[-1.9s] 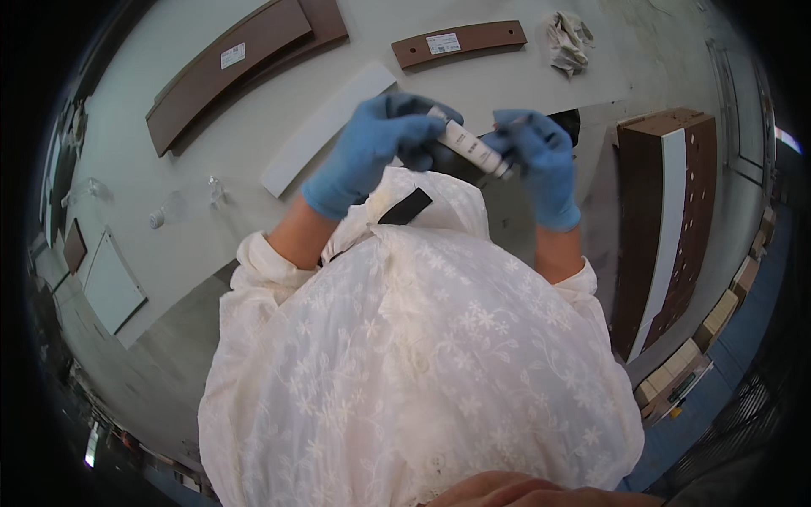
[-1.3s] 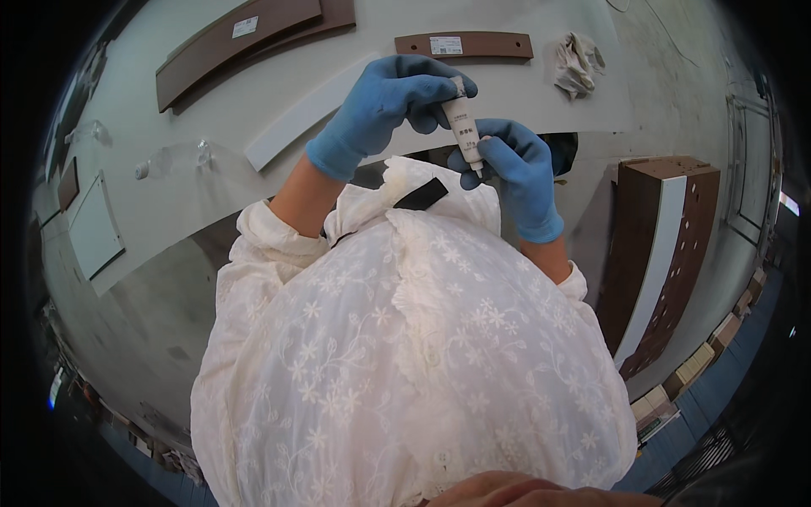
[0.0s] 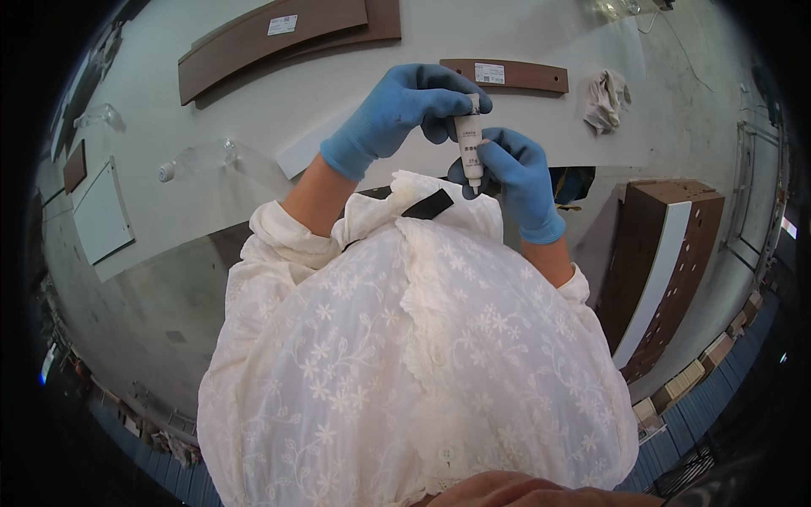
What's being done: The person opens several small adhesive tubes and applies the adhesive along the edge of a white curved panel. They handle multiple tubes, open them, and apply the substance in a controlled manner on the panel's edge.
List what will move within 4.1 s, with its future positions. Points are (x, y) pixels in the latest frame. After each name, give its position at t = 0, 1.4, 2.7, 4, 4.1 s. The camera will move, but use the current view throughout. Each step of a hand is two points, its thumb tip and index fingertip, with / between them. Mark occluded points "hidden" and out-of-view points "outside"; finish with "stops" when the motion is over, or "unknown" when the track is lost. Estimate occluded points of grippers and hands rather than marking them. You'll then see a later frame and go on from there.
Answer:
white adhesive tube with stained end: (470, 143) (412, 107) (377, 114) (419, 133) (423, 134)
left hand: (463, 98)/(477, 98) (375, 142)/(391, 125) (345, 155)/(349, 151) (387, 175)/(385, 154) (393, 176)/(392, 157)
right hand: (485, 144)/(465, 146) (399, 113)/(396, 116) (368, 116)/(363, 118) (407, 139)/(396, 147) (412, 141)/(402, 149)

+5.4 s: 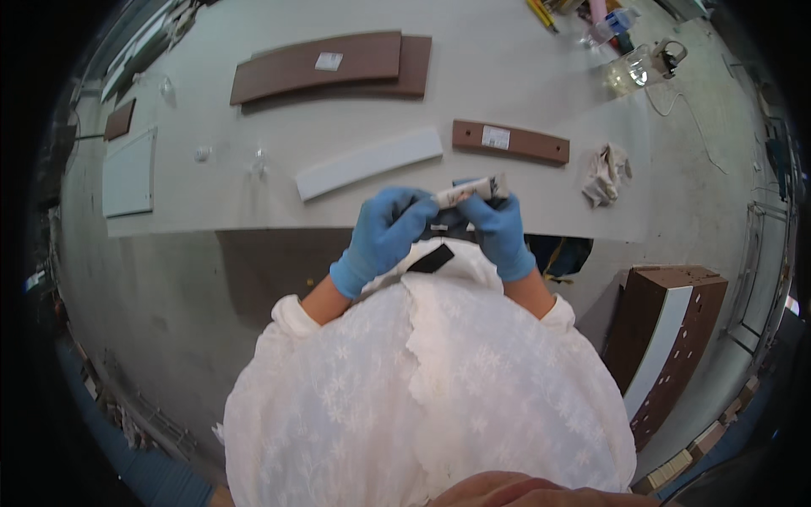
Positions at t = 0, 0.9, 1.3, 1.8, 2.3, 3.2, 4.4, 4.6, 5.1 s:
white adhesive tube with stained end: (470, 193) (390, 148) (374, 145) (368, 142) (382, 150) (404, 156) (413, 58) (408, 42) (375, 48)
left hand: (425, 206)/(428, 200) (347, 161)/(364, 152) (327, 156)/(347, 154) (304, 149)/(333, 157) (330, 165)/(355, 163) (358, 173)/(377, 166) (395, 49)/(413, 46) (383, 31)/(399, 30) (361, 36)/(367, 36)
right hand: (460, 194)/(450, 189) (382, 149)/(373, 151) (369, 147)/(359, 149) (388, 140)/(360, 145) (405, 144)/(374, 153) (426, 153)/(399, 160) (415, 61)/(402, 66) (435, 57)/(425, 64) (571, 28)/(580, 20)

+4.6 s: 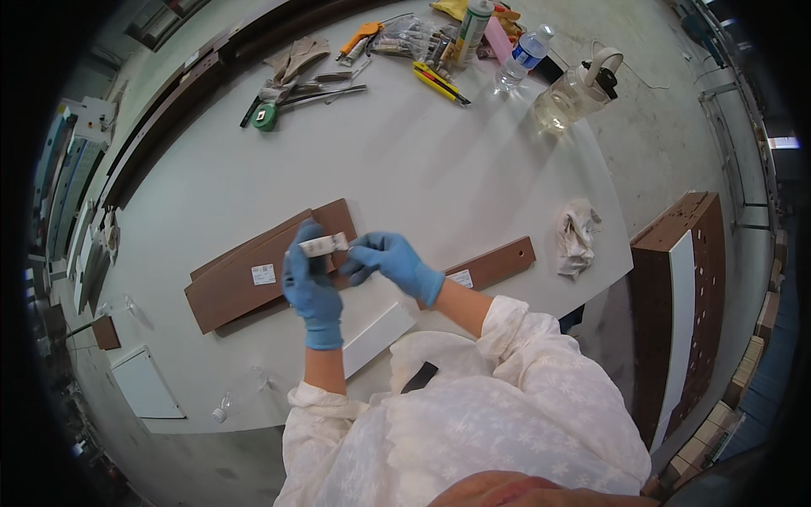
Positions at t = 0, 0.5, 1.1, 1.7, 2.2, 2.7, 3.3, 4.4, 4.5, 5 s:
white adhesive tube with stained end: (323, 245) (295, 238) (295, 240) (297, 239) stops
small white adhesive tube: hidden hidden hidden hidden hidden (450, 63) (450, 101) (419, 127) stops
dark brown adhesive tube: hidden hidden hidden (483, 58) (483, 58) (483, 58) (483, 58) (483, 58) (483, 58) (479, 75)
left hand: (292, 252)/(307, 230) (275, 237)/(280, 225) (273, 245)/(279, 235) stops
right hand: (358, 244)/(352, 249) (477, 77)/(481, 59) (473, 65)/(478, 51) (433, 80)/(433, 73) (442, 76)/(445, 74) (452, 71)/(458, 74) (479, 103)/(478, 116) (451, 138)/(452, 144) (465, 114)/(470, 111) (472, 72)/(481, 52)

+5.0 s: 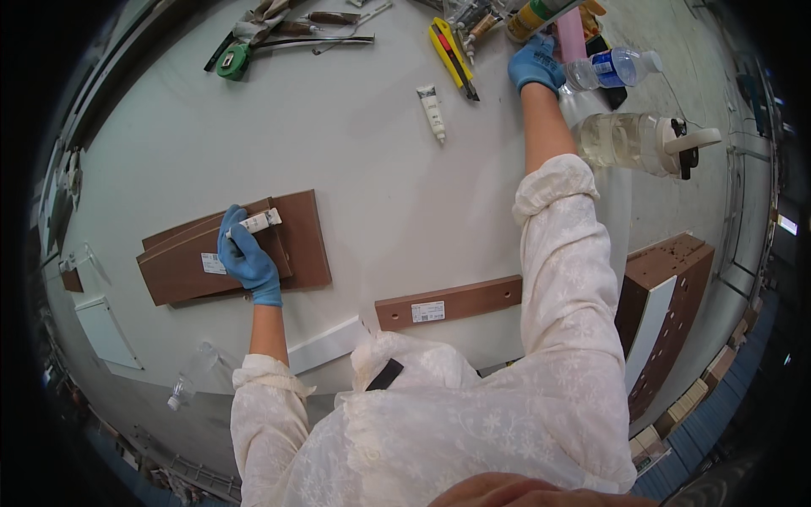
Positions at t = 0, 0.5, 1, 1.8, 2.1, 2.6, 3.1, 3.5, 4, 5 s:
dark brown adhesive tube: (532, 64) (519, 86) (511, 91) hidden hidden (517, 86) stops
clear plastic bag of tubes: (466, 13) (466, 13) (466, 13) (466, 13) (466, 13) outside outside outside outside outside
right hand: (520, 52)/(539, 32) (484, 114)/(490, 99) (485, 97)/(514, 101) (515, 62)/(531, 65) (496, 60)/(513, 63) (411, 23)/outside (410, 28)/(436, 5) (437, 47)/(456, 23) (445, 49)/(477, 30) (449, 49)/(480, 35)

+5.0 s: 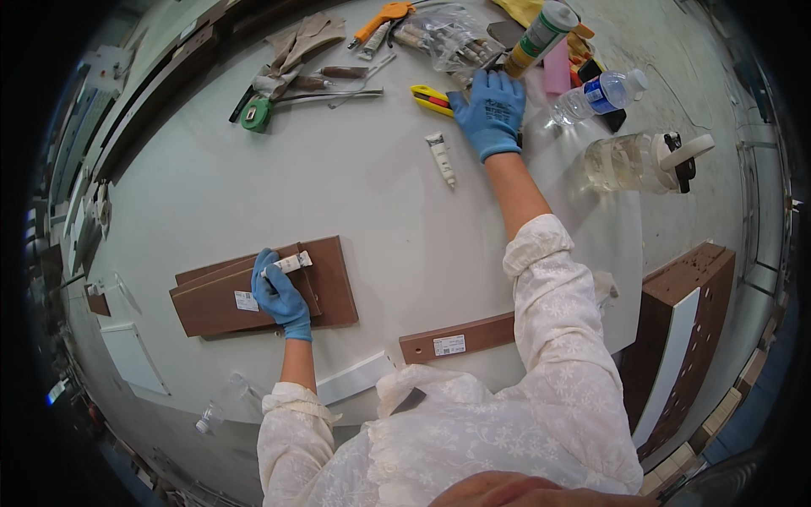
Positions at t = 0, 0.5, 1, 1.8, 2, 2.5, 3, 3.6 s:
white adhesive tube with stained end: (290, 264) (292, 263) (292, 263) (293, 264) (292, 262) (292, 258) (292, 252) (275, 359)
white adhesive tube with dark end: hidden hidden hidden (478, 71) (482, 84) (454, 154) (430, 207) (429, 212)
clear plastic bag of tubes: (447, 39) (437, 34) (441, 30) (457, 68) stops
left hand: (269, 266)/(274, 255) (270, 266)/(275, 254) (270, 266)/(277, 254) (271, 267)/(277, 256) (270, 266)/(275, 254) (270, 261)/(274, 251) (271, 253)/(276, 244) (247, 360)/(270, 338)
right hand: (453, 94)/(479, 77) (438, 83)/(460, 52) (440, 77)/(452, 61) (490, 80)/(495, 91) (503, 103)/(505, 106) (492, 177)/(480, 180) (459, 222)/(453, 225) (450, 232)/(464, 231)

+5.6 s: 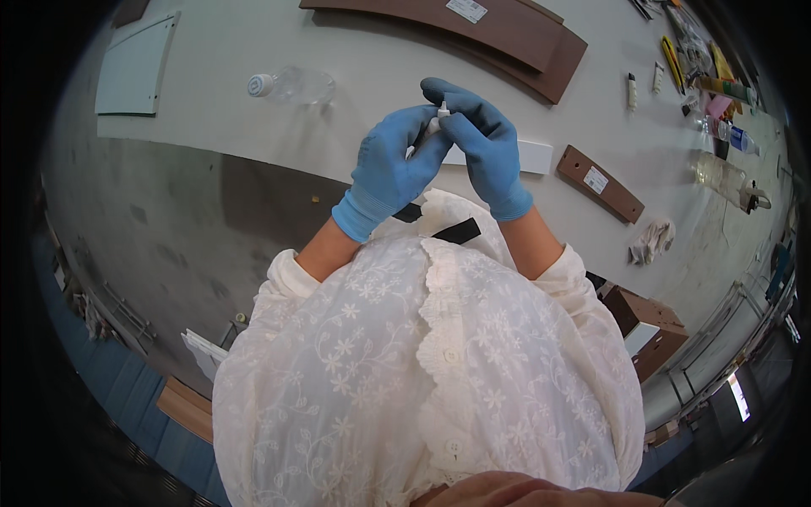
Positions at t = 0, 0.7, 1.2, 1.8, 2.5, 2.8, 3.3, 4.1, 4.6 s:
white adhesive tube with stained end: (430, 129) (468, 147) (505, 167) (546, 208) (594, 174) (600, 170) (612, 156) (678, 111) (685, 108)
left hand: (442, 135)/(436, 115) (476, 153)/(473, 132) (499, 175)/(498, 160) (539, 189)/(537, 209) (576, 180)/(577, 170) (581, 176)/(585, 164) (579, 158)/(592, 145) (592, 118)/(598, 86) (591, 118)/(598, 87)
right hand: (448, 115)/(439, 98) (485, 136)/(473, 127) (510, 166)/(505, 149) (549, 194)/(545, 186) (592, 161)/(573, 175) (590, 159)/(575, 165) (603, 146)/(590, 157) (678, 126)/(668, 125) (639, 110)/(643, 118)

